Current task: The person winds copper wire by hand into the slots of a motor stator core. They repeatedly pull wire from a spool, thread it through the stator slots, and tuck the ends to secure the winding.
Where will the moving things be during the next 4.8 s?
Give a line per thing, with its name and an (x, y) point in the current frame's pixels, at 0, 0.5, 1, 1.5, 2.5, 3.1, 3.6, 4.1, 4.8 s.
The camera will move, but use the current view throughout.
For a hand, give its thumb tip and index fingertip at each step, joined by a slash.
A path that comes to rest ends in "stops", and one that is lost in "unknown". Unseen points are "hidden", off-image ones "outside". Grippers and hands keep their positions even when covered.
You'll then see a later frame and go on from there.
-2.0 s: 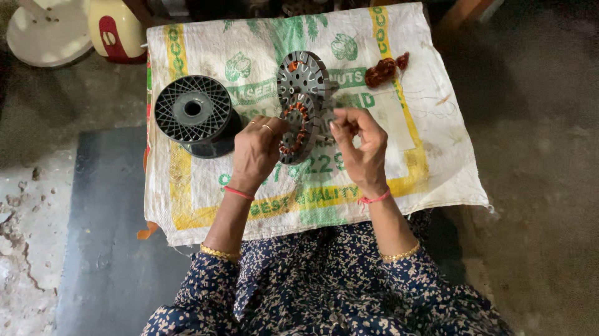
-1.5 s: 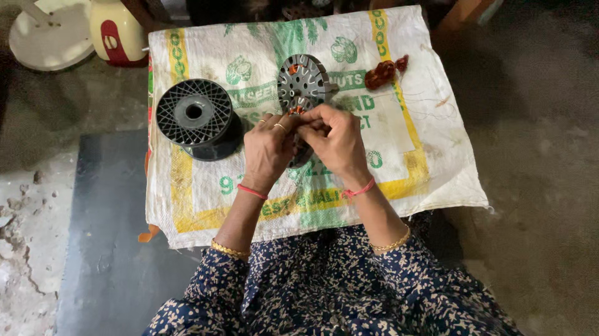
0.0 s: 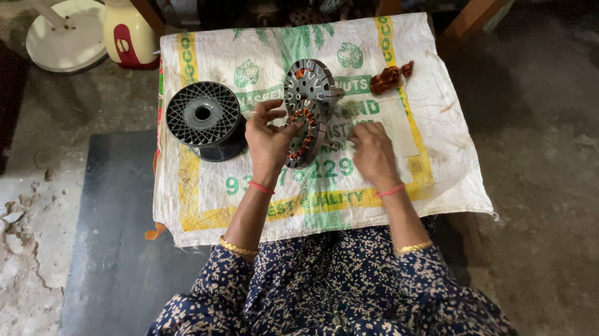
left hand: (300, 123)/(282, 105) (331, 144)/(303, 114) (337, 171)/(342, 142) (333, 151)/(331, 149) (296, 137)/(299, 133) (307, 134)/(308, 120) (303, 131)/(309, 118) (303, 131)/(309, 119) (329, 176)/(273, 117)
right hand: (359, 138)/(352, 138) (354, 147)/(352, 147) (358, 162)/(358, 162) (357, 146)/(351, 142) (326, 132)/(331, 112) (316, 138)/(319, 122) (329, 124)/(332, 127) (333, 143)/(335, 141) (351, 133)/(348, 127)

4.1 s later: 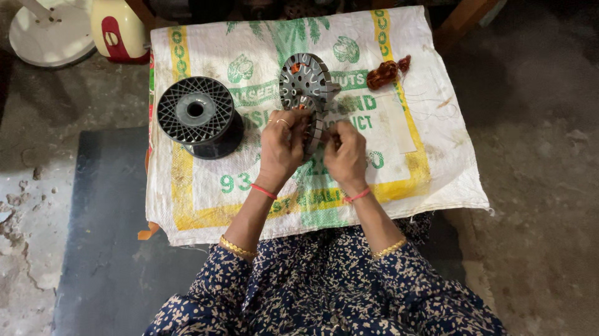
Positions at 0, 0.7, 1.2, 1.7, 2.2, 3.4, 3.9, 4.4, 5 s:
stator with a full ring of copper coils: (300, 130) (301, 130) (302, 129) (309, 138) (335, 136) (312, 153) (312, 154) (312, 155) (300, 150)
left hand: (301, 124)/(307, 113) (328, 170)/(270, 111) (323, 164)/(270, 106) (329, 168)/(284, 114) (364, 165)/(303, 112) (265, 137)/(303, 131) (265, 138)/(302, 131) (259, 140)/(301, 132) (241, 143)/(290, 127)
right hand: (331, 137)/(333, 134) (349, 127)/(346, 121) (328, 137)/(322, 131) (324, 138)/(327, 130) (388, 123)/(356, 107) (349, 136)/(330, 123) (348, 136)/(328, 123) (346, 136)/(328, 124) (339, 126)/(317, 119)

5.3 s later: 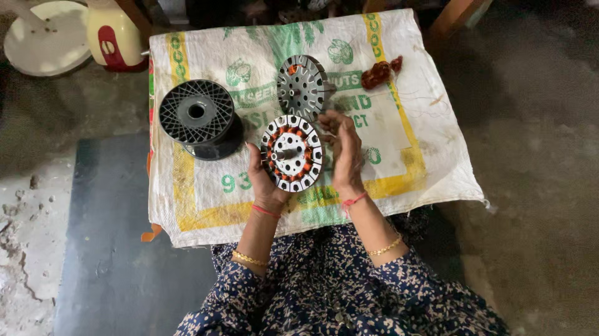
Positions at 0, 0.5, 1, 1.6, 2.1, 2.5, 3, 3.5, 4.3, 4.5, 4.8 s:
stator with a full ring of copper coils: (291, 154) (291, 160) (314, 143) (308, 148) (308, 147) (311, 146) (309, 152) (311, 150) (294, 145) (291, 141) (302, 140)
left hand: (248, 143)/(285, 128) (260, 140)/(310, 140) (261, 133)/(308, 126) (254, 141)/(300, 129) (251, 141)/(298, 129) (256, 136)/(305, 126) (252, 141)/(301, 133) (258, 135)/(307, 130) (293, 154)/(291, 119) (291, 152)/(289, 113) (311, 149)/(301, 115)
right hand: (348, 125)/(328, 114) (318, 162)/(312, 155) (311, 139)/(321, 138) (324, 165)/(345, 117) (376, 117)/(357, 115) (364, 122)/(352, 123) (347, 128)/(341, 128) (343, 131)/(340, 129) (308, 143)/(311, 124) (306, 134)/(304, 121) (322, 125)/(320, 118)

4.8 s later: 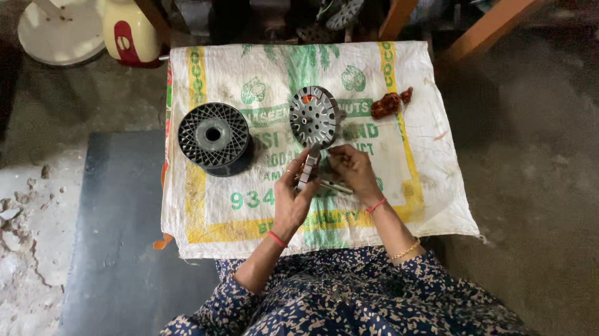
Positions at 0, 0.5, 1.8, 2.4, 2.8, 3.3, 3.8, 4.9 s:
stator with a full ring of copper coils: (308, 171) (298, 163) (262, 89) (269, 88) (278, 91) (278, 98) (277, 100) (287, 110)
grey stator with a single copper coil: (314, 117) (313, 111) (318, 75) (336, 110) (323, 134) (322, 138) stops
left hand: (316, 182)/(308, 149) (305, 167)/(297, 143) (273, 94)/(253, 73) (294, 96)/(270, 72) (308, 104)/(284, 77) (292, 139)/(255, 120) (291, 128)/(258, 104) (292, 104)/(289, 58)
right hand: (328, 157)/(326, 149) (311, 113)/(319, 104) (320, 74)/(323, 68) (340, 110)/(340, 109) (322, 136)/(327, 136) (316, 145)/(327, 139) (322, 145)/(331, 140) (357, 140)/(352, 139)

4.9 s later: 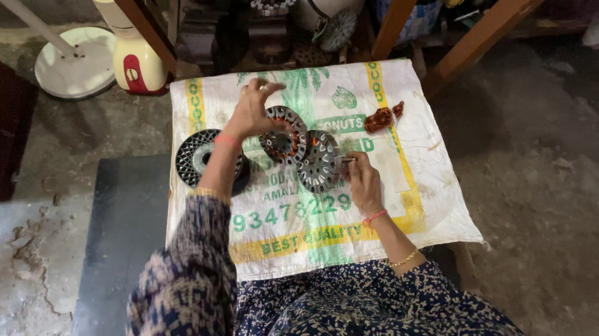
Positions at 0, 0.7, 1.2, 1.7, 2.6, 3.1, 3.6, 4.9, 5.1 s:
stator with a full ring of copper coils: (283, 134) (280, 109) (284, 111) (277, 112) stops
grey stator with a single copper coil: (318, 161) (318, 144) (320, 136) (319, 150) (316, 169) stops
bundle of copper wire: (378, 120) (378, 120) (378, 120) (378, 120) (378, 120) (367, 128) (365, 147) (310, 170) (296, 169)
left hand: (288, 129)/(282, 86) (265, 82)/(265, 90) (270, 84)/(271, 95) (293, 185)/(286, 170) (297, 202)/(286, 175) (296, 197)/(291, 183) (316, 187)/(303, 169) (295, 190)/(291, 167) (280, 189)/(277, 168)
right hand: (354, 160)/(348, 158) (350, 163)/(347, 160) (346, 131)/(356, 130) (321, 142)/(330, 138) (379, 132)/(392, 118) (374, 129)/(371, 115) (356, 159)/(365, 130) (384, 152)/(376, 157) (416, 135)/(405, 143)

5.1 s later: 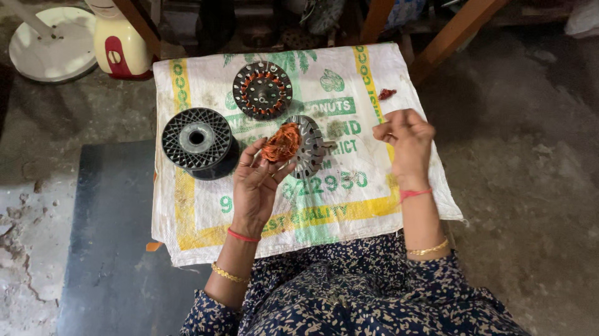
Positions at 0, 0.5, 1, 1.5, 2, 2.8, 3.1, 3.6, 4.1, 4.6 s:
bundle of copper wire: (282, 143) (244, 148) (270, 146) (288, 145) (284, 156) (305, 159) (309, 166) (307, 163) (311, 165) (309, 154)
left hand: (266, 161)/(263, 141) (228, 166)/(224, 147) (252, 167)/(248, 143) (264, 162)/(269, 140) (289, 167)/(275, 150) (300, 173)/(295, 147) (296, 161)/(295, 149) (277, 151)/(289, 150) (280, 148)/(291, 150) (307, 164)/(307, 152)
right hand: (397, 111)/(388, 119) (464, 93)/(449, 102) (385, 116)/(409, 91) (311, 147)/(311, 144) (334, 151)/(334, 151) (305, 176)/(304, 134) (316, 157)/(316, 146) (309, 161)/(308, 145) (317, 164)/(316, 142) (316, 155)/(315, 145)

